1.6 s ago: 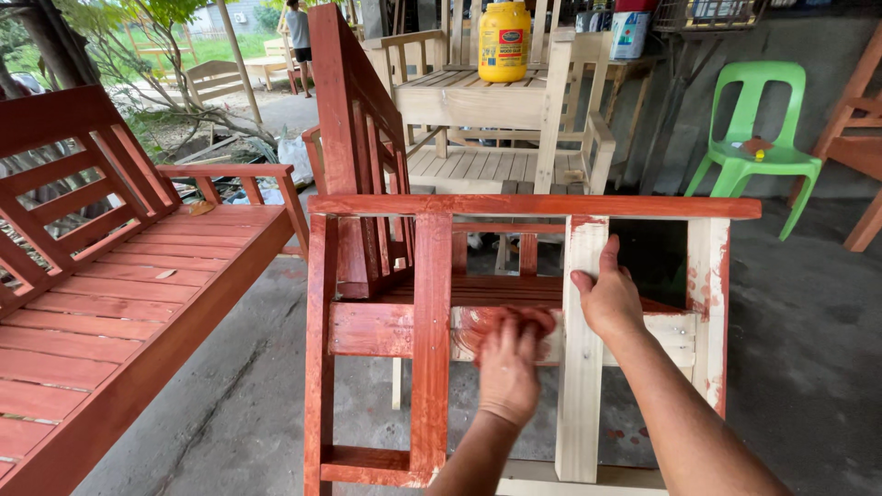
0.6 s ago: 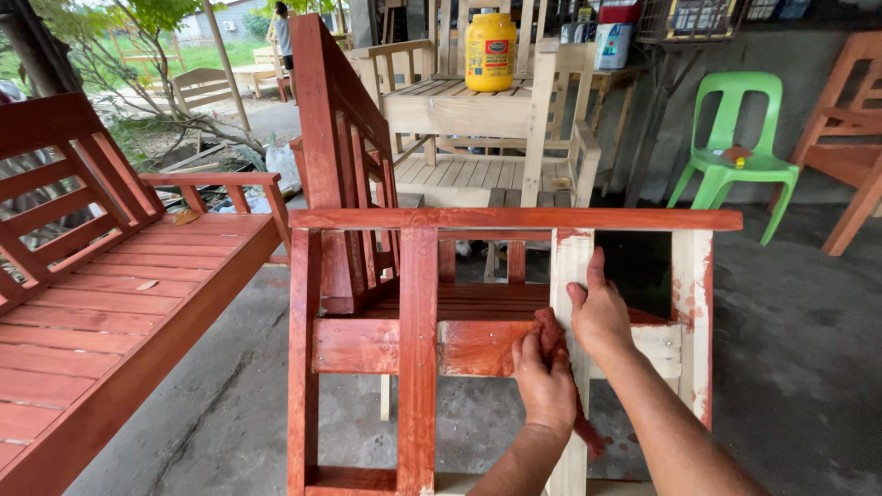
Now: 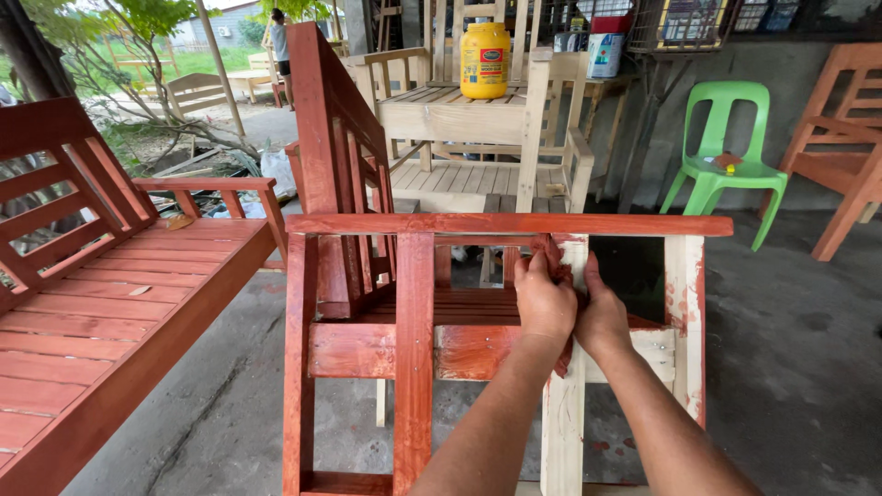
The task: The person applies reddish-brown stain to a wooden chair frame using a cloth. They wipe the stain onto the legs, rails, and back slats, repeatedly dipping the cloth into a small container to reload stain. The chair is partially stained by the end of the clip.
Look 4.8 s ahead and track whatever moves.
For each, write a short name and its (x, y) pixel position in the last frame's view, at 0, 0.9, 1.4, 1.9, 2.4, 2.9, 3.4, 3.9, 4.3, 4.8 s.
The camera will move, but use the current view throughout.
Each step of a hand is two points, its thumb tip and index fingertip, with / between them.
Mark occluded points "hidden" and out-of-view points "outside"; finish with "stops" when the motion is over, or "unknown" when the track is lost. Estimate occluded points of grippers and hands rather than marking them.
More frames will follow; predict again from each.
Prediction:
partly stained wooden armchair: (480, 344) (475, 334) (473, 338) (472, 336) (478, 330) (474, 324) (492, 332) (478, 324) (478, 335) (481, 335)
stain-soaked reddish cloth: (554, 269) (543, 320) (540, 262) (537, 324) (537, 390) (533, 396) (553, 408) (538, 394) (541, 407) (551, 434)
left hand: (563, 274)/(550, 256) (551, 331)/(537, 304) (557, 277)/(536, 247) (553, 353)/(531, 317) (554, 421)/(531, 383) (549, 426)/(525, 384) (569, 436)/(546, 390) (552, 431)/(530, 383) (559, 444)/(532, 397) (569, 477)/(547, 435)
right hand: (586, 270)/(570, 278) (564, 281)/(578, 256) (570, 271)/(573, 253) (558, 276)/(573, 246) (559, 272)/(574, 242) (552, 267)/(568, 237) (571, 271)/(584, 245) (557, 266)/(569, 243) (557, 271)/(569, 251) (565, 269)/(575, 245)

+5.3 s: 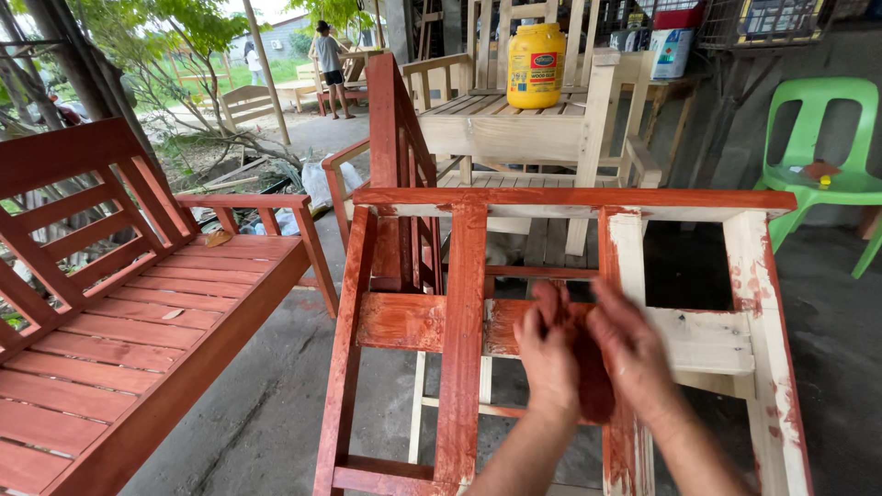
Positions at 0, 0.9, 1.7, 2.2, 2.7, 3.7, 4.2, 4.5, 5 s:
partly stained wooden armchair: (537, 325) (525, 325) (530, 281) stops
stain-soaked reddish cloth: (579, 344) (507, 248) (487, 347) (518, 341) (611, 338) (600, 347) (602, 324) (603, 314) (605, 313)
left hand: (568, 323)/(561, 307) (470, 330)/(455, 298) (467, 378)/(455, 346) (503, 381)/(489, 345) (532, 383)/(525, 349) (492, 382)/(481, 343) (491, 374)/(475, 326) (472, 368)/(462, 316) (486, 358)/(422, 303)
right hand: (591, 315)/(594, 281) (500, 216)/(507, 213) (485, 332)/(490, 325) (522, 314)/(520, 310) (612, 327)/(626, 307) (603, 329)/(616, 308) (605, 314)/(625, 289) (585, 334)/(621, 296) (586, 351)/(631, 297)

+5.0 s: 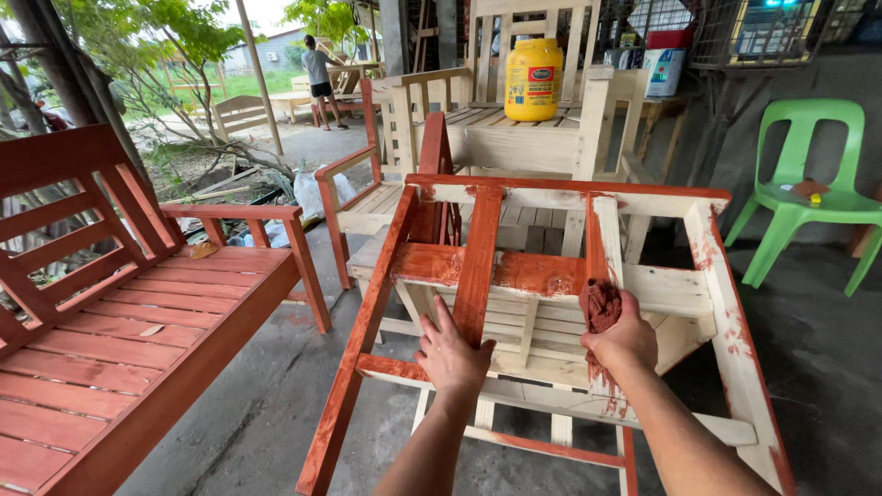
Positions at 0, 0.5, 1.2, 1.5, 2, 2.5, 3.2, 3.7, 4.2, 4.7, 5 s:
partly stained wooden armchair: (535, 278) (535, 279) (530, 293) (530, 294) (525, 301) (524, 299) (567, 422) (598, 485) (597, 476) (562, 388) (563, 353)
stain-soaked reddish cloth: (599, 306) (594, 305) (589, 330) (596, 330) (599, 332) (593, 329) (512, 355) (529, 400) (523, 383) (498, 332) (499, 306)
left hand: (492, 346)/(434, 295) (482, 348)/(447, 334) (473, 375)/(438, 360) (479, 386)/(443, 372) (489, 408)/(448, 390) (490, 388)/(448, 383) (459, 467)/(429, 436) outside/(446, 487) outside/(445, 468) (461, 420)/(435, 377) (463, 370)/(443, 333)
right hand: (582, 340)/(622, 291) (581, 338)/(614, 292) (578, 365)/(612, 313) (583, 365)/(615, 312) (589, 363)/(613, 315) (581, 345)/(613, 309) (488, 361)/(523, 336) (502, 401)/(541, 379) (497, 388)/(537, 366) (476, 343)/(505, 323) (478, 316)/(508, 297)

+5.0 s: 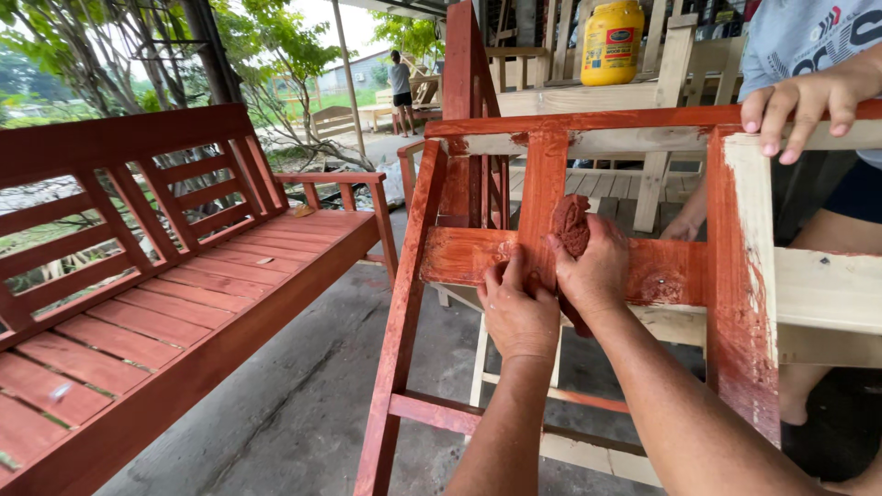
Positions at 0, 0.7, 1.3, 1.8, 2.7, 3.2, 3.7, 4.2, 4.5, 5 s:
partly stained wooden armchair: (634, 270) (657, 281) (666, 276) (665, 260) (667, 287) (668, 285) (662, 288) (664, 281) stops
stain-soaked reddish cloth: (571, 230) (599, 247) (612, 253) (614, 247) (616, 269) (616, 270) (614, 284) (612, 333) (614, 317) (619, 235)
left hand: (533, 281)/(516, 248) (562, 302)/(530, 272) (557, 328)/(551, 324) (564, 309)/(561, 311) (562, 342)/(576, 355) (573, 284)/(563, 259) (587, 284)/(558, 257) (610, 243)/(600, 217) (605, 252)/(593, 211) (597, 232)/(600, 234)
right hand: (549, 239)/(579, 222) (579, 255)/(607, 238) (592, 263)/(618, 246) (595, 261)/(618, 248) (598, 270)/(624, 262) (596, 272)/(618, 269) (599, 292)/(612, 282) (598, 297)/(601, 304) (592, 310)/(605, 301) (606, 251)/(622, 229)

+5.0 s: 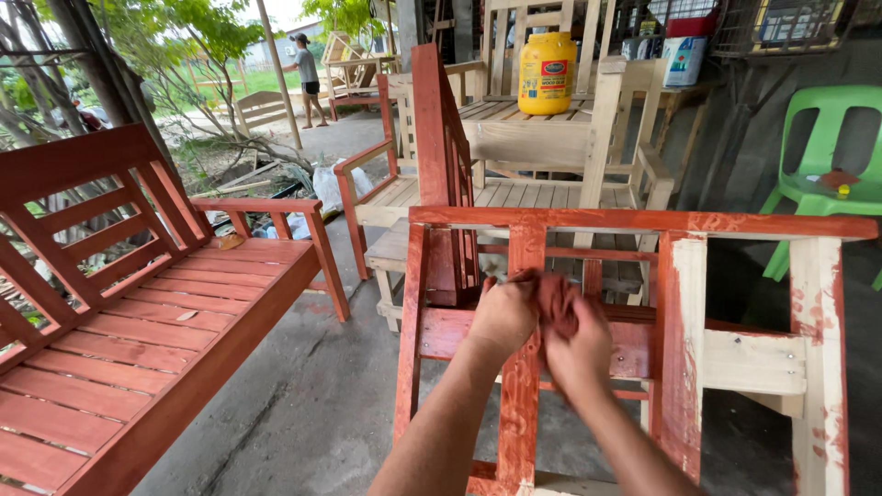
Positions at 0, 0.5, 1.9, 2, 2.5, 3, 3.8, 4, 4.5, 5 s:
stain-soaked reddish cloth: (555, 303) (519, 272) (514, 486) (515, 491) (560, 334) (553, 354) (545, 449) (546, 465) stops
left hand: (535, 296)/(538, 295) (499, 269)/(506, 246) (539, 286)/(538, 275) (538, 288)/(537, 274) (535, 306)/(530, 292) (542, 319)/(524, 281) (531, 320)/(517, 276) (533, 323)/(520, 280) (535, 329)/(521, 290) (537, 329)/(524, 284)
right hand: (544, 320)/(558, 295) (528, 291)/(514, 263) outside/(512, 485) outside/(517, 491) (583, 339)/(574, 315) (553, 353)/(549, 343) (548, 448)/(542, 434) (557, 472)/(540, 462) (556, 468)/(543, 451) (516, 429)/(512, 445)

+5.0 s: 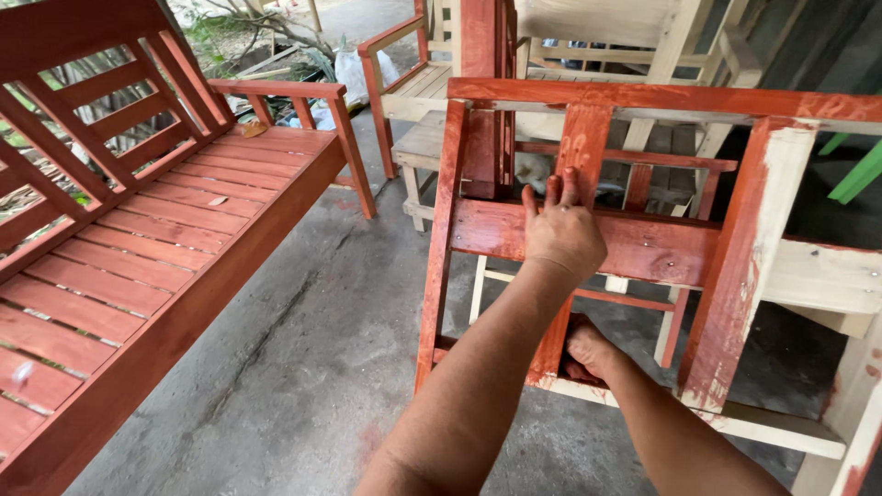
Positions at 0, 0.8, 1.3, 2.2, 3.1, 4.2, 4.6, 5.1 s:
stain-soaked reddish cloth: (576, 361) (577, 363) (575, 361) (579, 372) (614, 384) (637, 271) (600, 283) (622, 280)
left hand: (586, 227)/(577, 176) (590, 228)/(576, 188) (590, 226)/(578, 185) (589, 230)/(575, 200) (590, 232)/(574, 198) (583, 230)/(569, 178) stops
right hand: (546, 326)/(539, 341) (547, 357)/(542, 359) (578, 362)/(565, 361) (612, 388)/(593, 381) (650, 401)/(638, 386) (632, 290)/(637, 266) (588, 292)/(584, 275) (621, 295)/(625, 277)

